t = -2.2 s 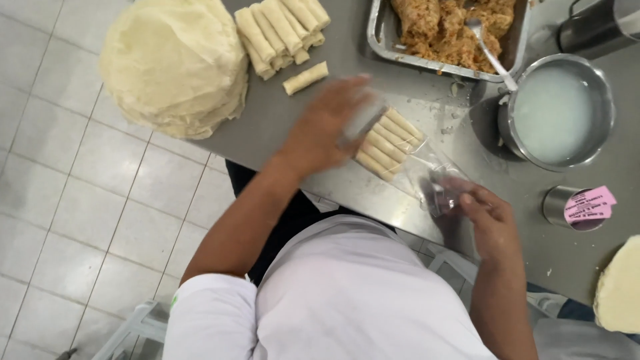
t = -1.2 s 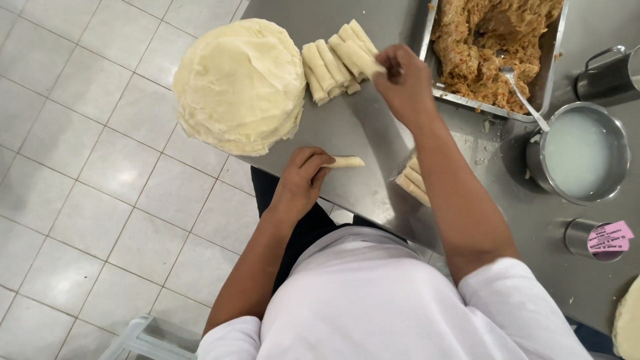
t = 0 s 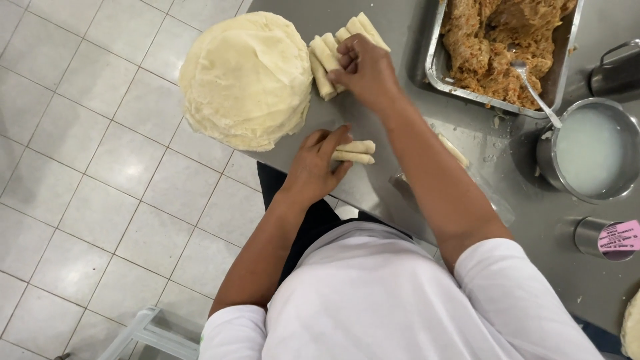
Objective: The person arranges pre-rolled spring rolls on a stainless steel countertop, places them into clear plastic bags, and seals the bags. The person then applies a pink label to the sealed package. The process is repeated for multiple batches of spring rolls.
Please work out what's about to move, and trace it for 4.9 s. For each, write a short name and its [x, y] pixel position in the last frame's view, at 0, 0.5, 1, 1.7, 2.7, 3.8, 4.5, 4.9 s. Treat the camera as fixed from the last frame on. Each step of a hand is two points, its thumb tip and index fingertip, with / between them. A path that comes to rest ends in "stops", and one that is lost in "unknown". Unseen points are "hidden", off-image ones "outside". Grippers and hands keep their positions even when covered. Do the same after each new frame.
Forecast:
clear plastic bag of spring rolls: [448, 164] [448, 164] [448, 164] [448, 164] [448, 164] [448, 164] [452, 178] [471, 179]
spring roll: [351, 157] [352, 156] [356, 153] [356, 153] [353, 155] [555, 241] [469, 213] [471, 196]
spring roll: [354, 146] [353, 144] [359, 142] [359, 142] [356, 143] [575, 233] [495, 207] [504, 191]
spring roll: [337, 53] [351, 132] [360, 130] [360, 130] [359, 132] [574, 225] [484, 200] [488, 185]
left hand: [350, 162]/[348, 128] [342, 154]/[323, 109] [352, 158]/[349, 100] [356, 161]/[338, 97] [350, 160]/[334, 100] [379, 157]/[385, 128] [443, 220]/[455, 217] [486, 224]/[486, 225]
right hand: [333, 76]/[342, 61] [365, 134]/[361, 129] [448, 137]/[446, 117] [603, 130]/[562, 118] [353, 171]/[346, 151] [549, 246]/[594, 216] [474, 217]/[556, 199] [478, 202]/[561, 186]

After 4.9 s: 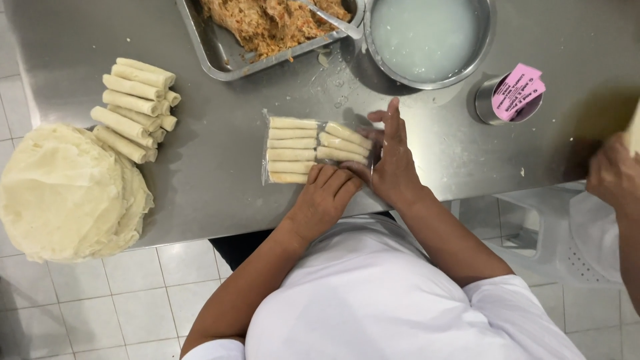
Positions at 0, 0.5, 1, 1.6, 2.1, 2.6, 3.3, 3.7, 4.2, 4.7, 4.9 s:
spring roll: [341, 156] [338, 151] [336, 151] [331, 146] [338, 146] [338, 147] stops
spring roll: [344, 145] [338, 139] [336, 140] [330, 137] [337, 136] [337, 135] [341, 139] stops
spring roll: [349, 135] [339, 127] [335, 129] [329, 126] [334, 126] [335, 125] [341, 128] stops
spring roll: [118, 124] [118, 124] [118, 124] [118, 124] [118, 124] [118, 124] [116, 121] [210, 202] [195, 215] [200, 208] [205, 205]
spring roll: hidden hidden hidden hidden hidden hidden hidden [98, 153] [174, 196] [191, 201] [197, 198]
left hand: [359, 181]/[359, 183] [358, 182]/[356, 185] [314, 174]/[299, 136] [309, 177]/[315, 144] [321, 174]/[323, 145] [324, 172]/[324, 142] [106, 134]/[106, 117] [213, 209]/[203, 200] [189, 227]/[160, 218] [210, 211]/[173, 188] [209, 205]/[181, 185]
right hand: [346, 159]/[396, 101] [355, 159]/[383, 110] [326, 157]/[335, 100] [322, 150]/[321, 101] [337, 151]/[333, 103] [337, 149]/[328, 105] [332, 147]/[317, 130] [136, 178]/[94, 147] [192, 187]/[182, 182] [209, 191]/[186, 198] [174, 163]/[156, 158]

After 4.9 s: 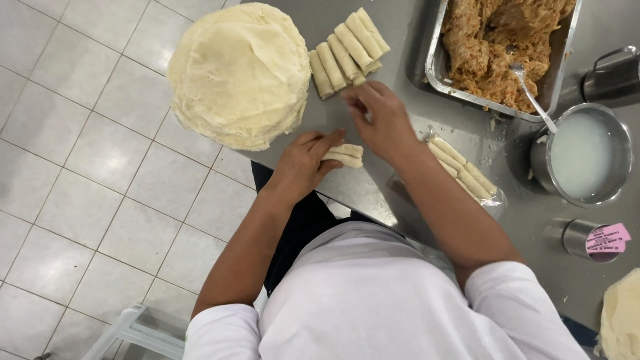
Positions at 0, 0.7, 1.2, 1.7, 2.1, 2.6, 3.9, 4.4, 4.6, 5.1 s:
clear plastic bag of spring rolls: [458, 173] [458, 173] [458, 173] [458, 173] [458, 173] [458, 173] [458, 173] [458, 173] [458, 173] [436, 171]
spring roll: [468, 192] [468, 192] [468, 192] [468, 192] [468, 192] [468, 192] [468, 192] [468, 192] [468, 192] [440, 191]
spring roll: [474, 185] [474, 185] [474, 185] [474, 185] [474, 185] [474, 185] [474, 185] [474, 185] [474, 185] [451, 193]
spring roll: [481, 178] [481, 178] [481, 178] [481, 178] [481, 178] [481, 178] [481, 178] [481, 178] [481, 178] [461, 192]
spring roll: [342, 160] [340, 160] [345, 158] [347, 159] [343, 160] [344, 159] [354, 159] [521, 240] [517, 241] [520, 245]
spring roll: [344, 150] [341, 148] [346, 148] [350, 150] [346, 149] [346, 148] [356, 149] [530, 238] stops
spring roll: [331, 66] [342, 135] [351, 139] [355, 138] [350, 139] [350, 138] [359, 140] [540, 237] stops
left hand: [343, 162]/[342, 132] [336, 158]/[321, 128] [344, 168]/[344, 106] [352, 171]/[360, 125] [351, 170]/[357, 119] [351, 170]/[354, 115] [348, 174]/[361, 113] [402, 181]/[412, 169] [397, 172]/[407, 169] [444, 237]/[456, 216]
right hand: [350, 111]/[344, 98] [360, 138]/[347, 129] [391, 141]/[376, 126] [589, 137]/[561, 137] [378, 187]/[360, 157] [359, 180]/[368, 129] [350, 165]/[372, 112] [511, 237]/[591, 231] [499, 244]/[577, 234] [506, 242]/[571, 234]

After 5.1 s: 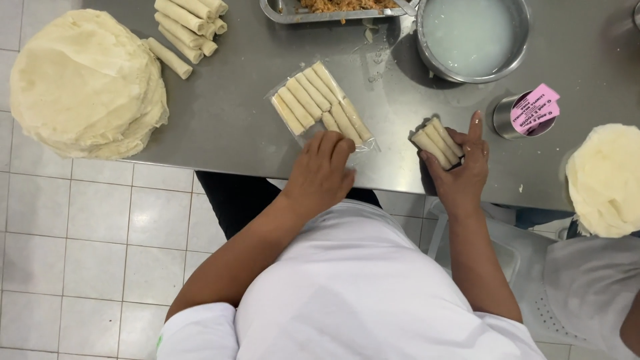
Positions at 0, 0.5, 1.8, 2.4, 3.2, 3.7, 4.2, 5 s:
spring roll: [333, 127] [335, 132] [338, 128] [338, 129] [339, 127] [345, 120] [345, 117] hidden
spring roll: [346, 124] [345, 126] [346, 120] [346, 122] [347, 119] [351, 109] [352, 108] hidden
spring roll: [356, 119] [355, 120] [352, 110] [354, 113] [356, 110] [358, 101] [359, 100] [347, 92]
spring roll: [431, 150] [364, 193] [337, 163] [318, 152] [323, 151] [334, 144] [336, 141] [328, 132]
spring roll: [440, 144] [366, 183] [345, 157] [328, 147] [329, 143] [339, 135] [341, 133] [335, 125]
spring roll: [447, 137] [365, 174] [350, 150] [335, 140] [335, 134] [342, 125] [343, 124] [340, 117]
left hand: [352, 171]/[347, 145] [329, 172]/[328, 172] [344, 178]/[344, 177] [345, 177]/[343, 180] [281, 128]/[273, 90] [299, 138]/[294, 100] [329, 144]/[318, 106] [329, 139]/[305, 110]
right hand: [421, 153]/[474, 117] [359, 197]/[383, 136] [345, 172]/[369, 123] [350, 167]/[368, 132] [397, 155]/[386, 143] [402, 134]/[380, 133] [376, 163]/[360, 129] [332, 142]/[322, 94]

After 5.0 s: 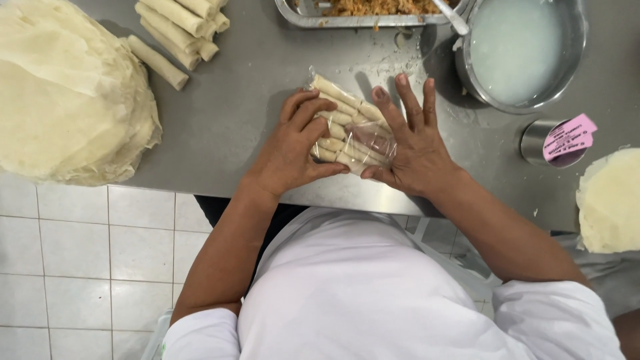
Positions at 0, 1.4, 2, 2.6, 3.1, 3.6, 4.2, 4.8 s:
clear plastic bag of spring rolls: [348, 126] [357, 132] [352, 128] [356, 128] [354, 128] [350, 131] [343, 138] [285, 134]
spring roll: [373, 113] [386, 117] [383, 109] [387, 109] [384, 107] [381, 110] hidden hidden
spring roll: [352, 164] [365, 170] [373, 170] [370, 166] [364, 165] hidden hidden hidden
spring roll: [360, 156] [369, 160] [378, 159] [372, 154] [368, 155] hidden hidden hidden
left hand: [351, 168]/[327, 137] [355, 167]/[353, 115] [357, 181]/[378, 159] [311, 132]/[292, 81] [331, 158]/[328, 116] [378, 204]/[391, 151] [416, 112]/[418, 106] [318, 193]/[299, 192]
right hand: [357, 177]/[348, 121] [456, 174]/[447, 148] [456, 137]/[434, 108] [461, 139]/[435, 117] [451, 151]/[426, 127] [422, 185]/[430, 144] [410, 202]/[428, 149] [393, 126]/[389, 128]

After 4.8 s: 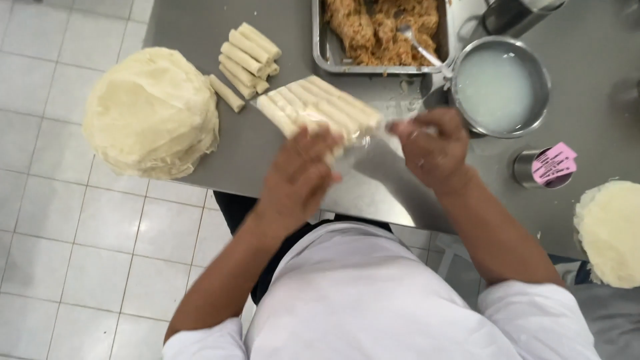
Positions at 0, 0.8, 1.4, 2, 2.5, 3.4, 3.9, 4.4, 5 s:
clear plastic bag of spring rolls: [320, 115] [332, 152] [331, 151] [333, 156] stops
pink printed label: [554, 166] [554, 166] [554, 166] [554, 166] [554, 166] [561, 162] [430, 157] [377, 145] [352, 135]
pink printed label: hidden hidden hidden hidden hidden [582, 155] [450, 150] [408, 160] [552, 158]
left hand: [341, 168]/[326, 167] [301, 146]/[304, 122] [352, 177]/[372, 156] [350, 179]/[377, 156] [351, 183]/[380, 163] [357, 193]/[375, 162] [384, 181]/[386, 132] [370, 144]/[363, 134] [338, 138]/[344, 120]
right hand: [400, 126]/[396, 121] [414, 157]/[402, 138] [413, 144]/[401, 127] [403, 158]/[399, 130] [394, 177]/[393, 146] [584, 157]/[632, 133] [446, 151]/[479, 114] [412, 165]/[423, 131] [558, 175]/[559, 148]

